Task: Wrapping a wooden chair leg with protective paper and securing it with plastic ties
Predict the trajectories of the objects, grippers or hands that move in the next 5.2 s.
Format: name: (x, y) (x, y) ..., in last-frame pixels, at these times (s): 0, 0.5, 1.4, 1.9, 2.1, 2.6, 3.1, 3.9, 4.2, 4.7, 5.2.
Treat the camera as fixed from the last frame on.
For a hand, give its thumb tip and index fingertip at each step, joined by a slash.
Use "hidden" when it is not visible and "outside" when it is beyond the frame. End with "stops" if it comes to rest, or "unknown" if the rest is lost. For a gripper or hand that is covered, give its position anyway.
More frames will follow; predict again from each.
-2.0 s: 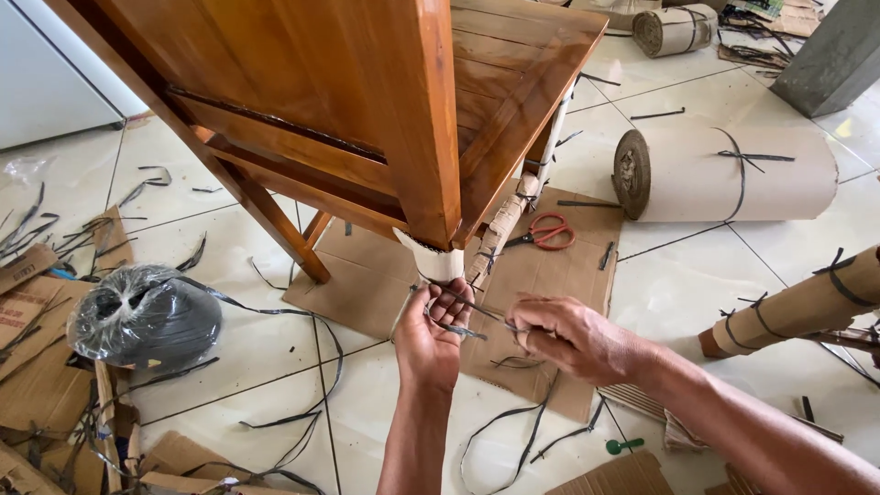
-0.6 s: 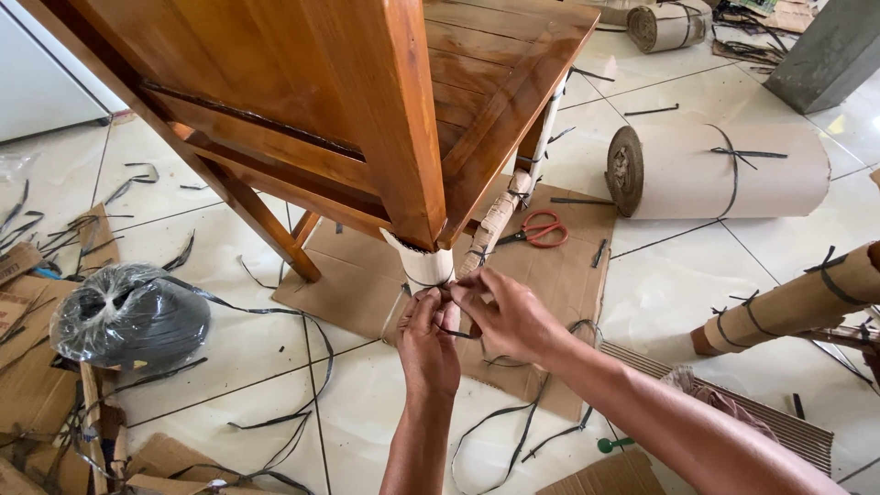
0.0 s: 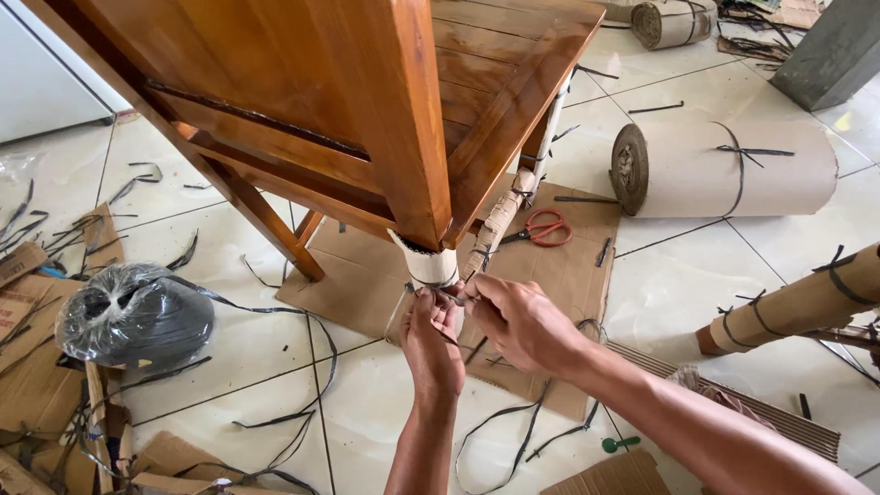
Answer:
black plastic tie: (451, 292) (467, 306) (463, 295) (447, 284) (444, 281) (431, 275) (441, 284) (444, 285) (439, 283) (432, 282) (441, 279)
left hand: (427, 288)/(440, 293) (428, 291)/(442, 298) (446, 286)/(457, 303) (441, 283)/(452, 296) (438, 284)/(452, 292) (430, 296)/(441, 297) (435, 295)/(451, 297) (398, 294)/(429, 286) (399, 298)/(446, 289) (444, 303)/(447, 285) (420, 294)/(428, 298)
right hand: (471, 309)/(467, 315) (553, 330)/(546, 348) (546, 295)/(539, 297) (456, 292)/(460, 290) (450, 286)/(456, 288) (433, 284)/(431, 282) (465, 296)/(450, 287) (453, 292)/(457, 293) (452, 292)/(469, 297) (448, 298)/(455, 301) (461, 271)/(457, 256)

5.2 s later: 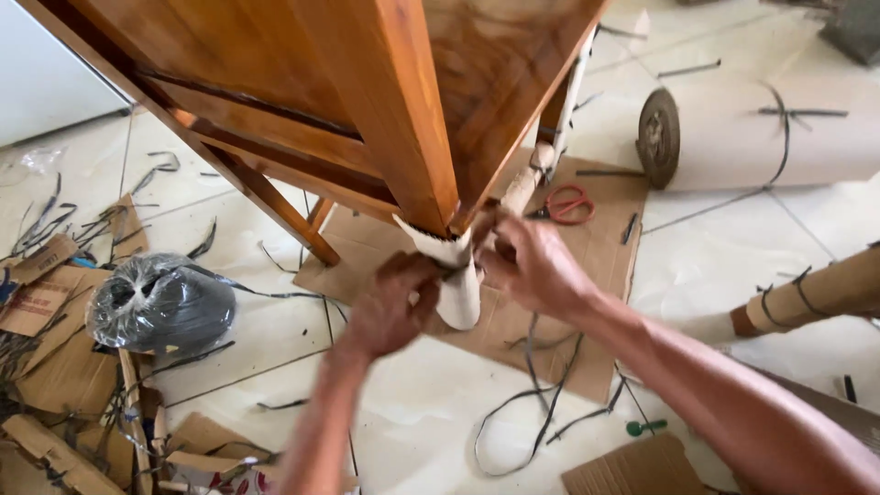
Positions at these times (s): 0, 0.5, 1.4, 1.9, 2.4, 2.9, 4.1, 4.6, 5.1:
black plastic tie: (454, 268) (455, 265) (470, 258) (460, 268) (461, 268) (453, 270) (439, 278) stops
left hand: (433, 284)/(440, 288) (432, 298)/(427, 304) (454, 299)/(435, 307) (450, 292)/(434, 303) (447, 287)/(439, 295) (434, 273)/(437, 294) (446, 316)/(447, 315) (432, 278)/(444, 269) (431, 272)/(434, 274)
right hand: (475, 259)/(470, 243) (470, 219)/(477, 194) (485, 232)/(489, 204) (472, 297)/(479, 302) (492, 265)/(492, 262) (473, 289)/(467, 276) (459, 299)/(443, 284) (449, 282)/(443, 287) (452, 283)/(448, 288)

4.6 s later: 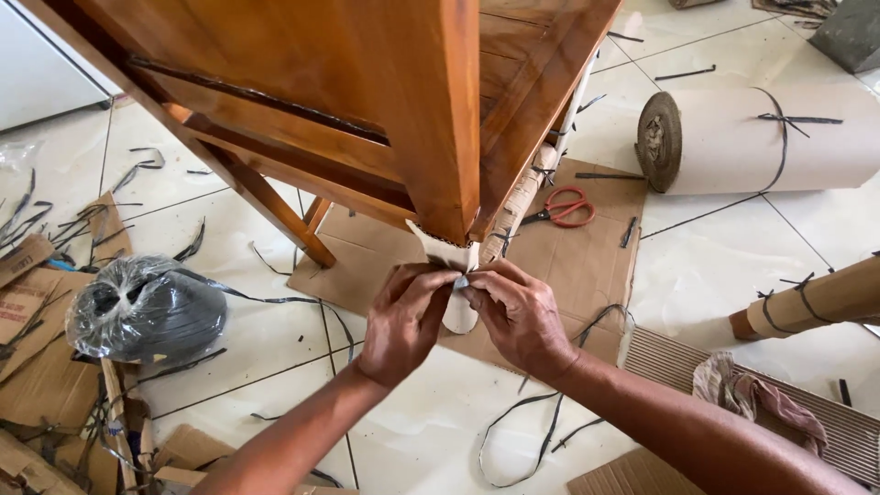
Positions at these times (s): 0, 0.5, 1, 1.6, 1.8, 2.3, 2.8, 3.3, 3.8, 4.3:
black plastic tie: (461, 281) (463, 282) (452, 272) (452, 277) (454, 276) (455, 275) (458, 278) (464, 280) (465, 298) (454, 295)
left hand: (451, 283)/(465, 275) (449, 278)/(453, 280) (455, 281)/(454, 282) (450, 285)/(451, 282) (448, 283)/(453, 282) (448, 288)/(452, 286) (443, 271)/(437, 277) (446, 262)/(434, 269) (467, 322)/(477, 316) (446, 320)/(457, 331)
right hand: (468, 287)/(462, 293) (470, 289)/(466, 294) (468, 285)/(458, 283) (464, 286)/(465, 296) (466, 293)/(464, 296) (464, 298)/(461, 290) (488, 290)/(487, 283) (503, 338)/(502, 332) (497, 394)/(498, 383) (551, 378)/(547, 378)

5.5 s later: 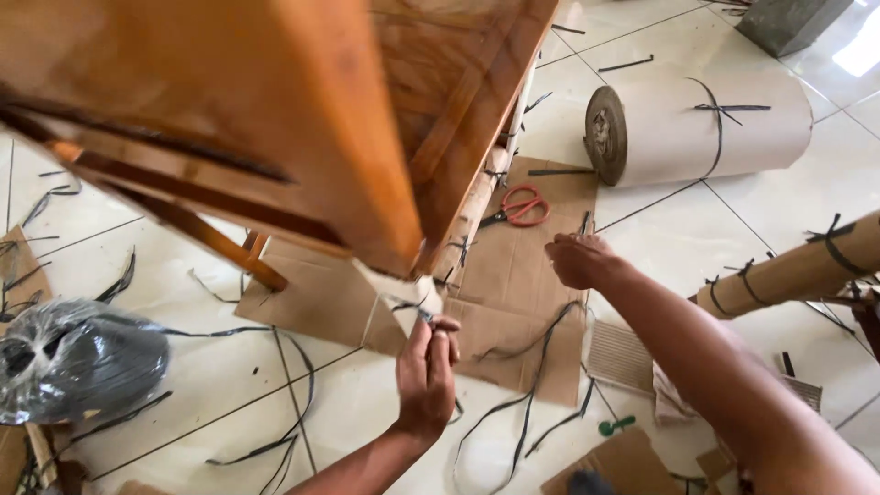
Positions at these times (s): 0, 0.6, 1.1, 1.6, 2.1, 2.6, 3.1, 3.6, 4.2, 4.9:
red-handled scissors: (514, 210) (514, 210) (510, 227) (504, 227) (504, 266) (511, 277) (503, 296) (517, 334) (442, 451) (408, 454)
black plastic tie: (424, 312) (415, 354) (413, 362) (397, 355) (392, 342) (402, 336) (403, 338) (393, 342) stops
left hand: (441, 338)/(461, 332) (459, 295)/(469, 293) (468, 307)/(475, 313) (459, 331)/(460, 339) (424, 355)/(421, 361) (429, 356)/(424, 357) (427, 358)/(438, 337) (379, 389)/(388, 379) (377, 396)/(381, 398) (382, 398)/(388, 396)
right hand: (563, 258)/(557, 261) (532, 255)/(519, 234) (505, 264)/(509, 249) (513, 262)/(509, 251) (511, 301)/(484, 241) (514, 297)/(494, 250) (517, 300)/(509, 276) (537, 331)/(517, 317) (477, 426)/(453, 385) (445, 417)/(425, 375)

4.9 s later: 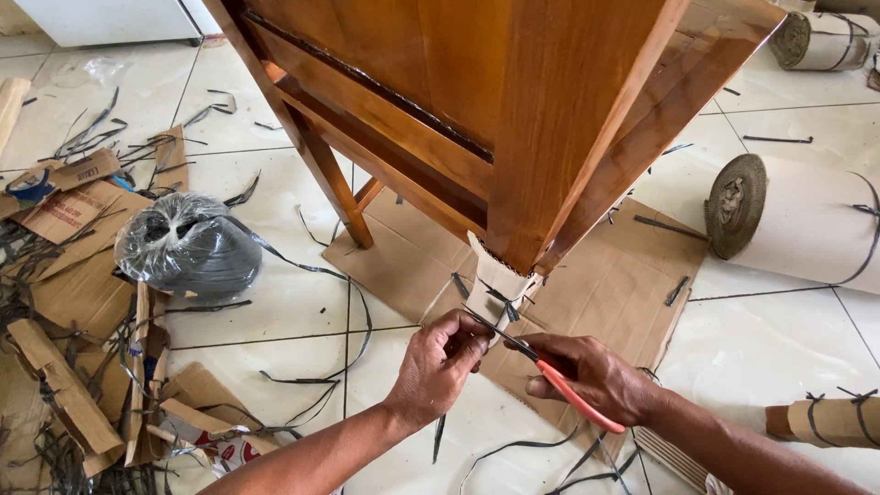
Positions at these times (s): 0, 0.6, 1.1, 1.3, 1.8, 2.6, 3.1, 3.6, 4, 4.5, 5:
red-handled scissors: (542, 366) (549, 370) (573, 370) (602, 364) stops
short black plastic tie: hidden (471, 368) (471, 362) (490, 371) (477, 341) (495, 326) hidden hidden hidden hidden hidden
left hand: (483, 345)/(489, 346) (466, 330)/(470, 326) (468, 328)/(464, 326) (474, 331)/(471, 329) (462, 328)/(462, 326) (437, 353)/(449, 364) (501, 324)/(485, 283) (518, 332)/(502, 297) (503, 329)/(490, 285) (476, 276)/(490, 277) (474, 277)/(474, 292)
right hand: (527, 388)/(513, 350) (549, 392)/(538, 367) (586, 379)/(571, 358) (528, 353)/(516, 352) (494, 357)/(485, 368) (558, 326)/(546, 332) (501, 330)/(512, 305) (485, 327)/(500, 321) (495, 331)/(509, 321) (493, 330)/(509, 327) (488, 329)/(505, 317)

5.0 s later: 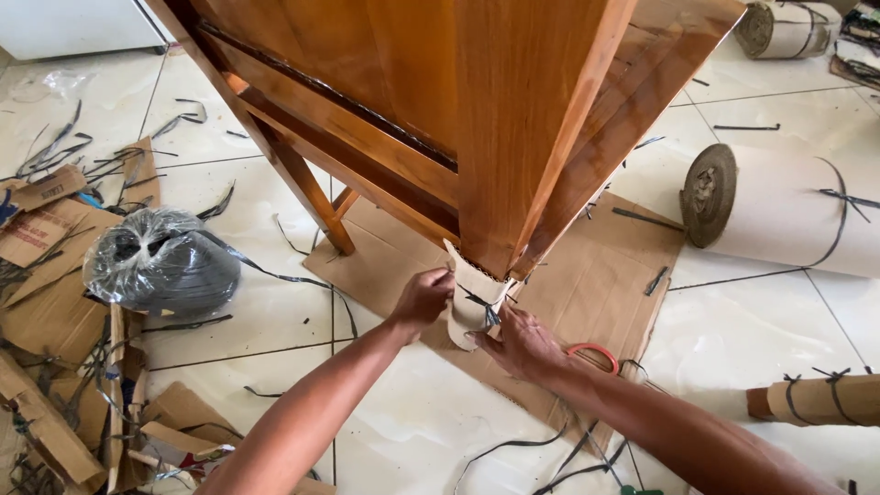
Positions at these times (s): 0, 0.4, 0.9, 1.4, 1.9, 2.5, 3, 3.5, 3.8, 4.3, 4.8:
short black plastic tie: hidden (433, 299) (465, 336) (482, 334) (486, 335) (486, 336) (478, 333) (473, 329) (467, 326) (479, 331) (481, 335)
left hand: (458, 281)/(458, 296) (407, 300)/(416, 311) (473, 362)/(475, 368) (492, 340)/(497, 347) (494, 337)/(501, 347) (495, 348)/(502, 347) (494, 348)/(501, 349) (493, 346)/(496, 346) (473, 345)/(483, 337) (473, 347)/(484, 342) (482, 353)/(484, 352)
right hand: (474, 334)/(491, 321) (477, 336)/(498, 294) (509, 350)/(503, 342) (516, 361)/(509, 346) (507, 368)/(504, 332) (515, 378)/(509, 370) (493, 342)/(495, 338) (492, 349)/(487, 342) (477, 353)/(477, 340) (506, 349)/(498, 340) (500, 356)/(496, 341)

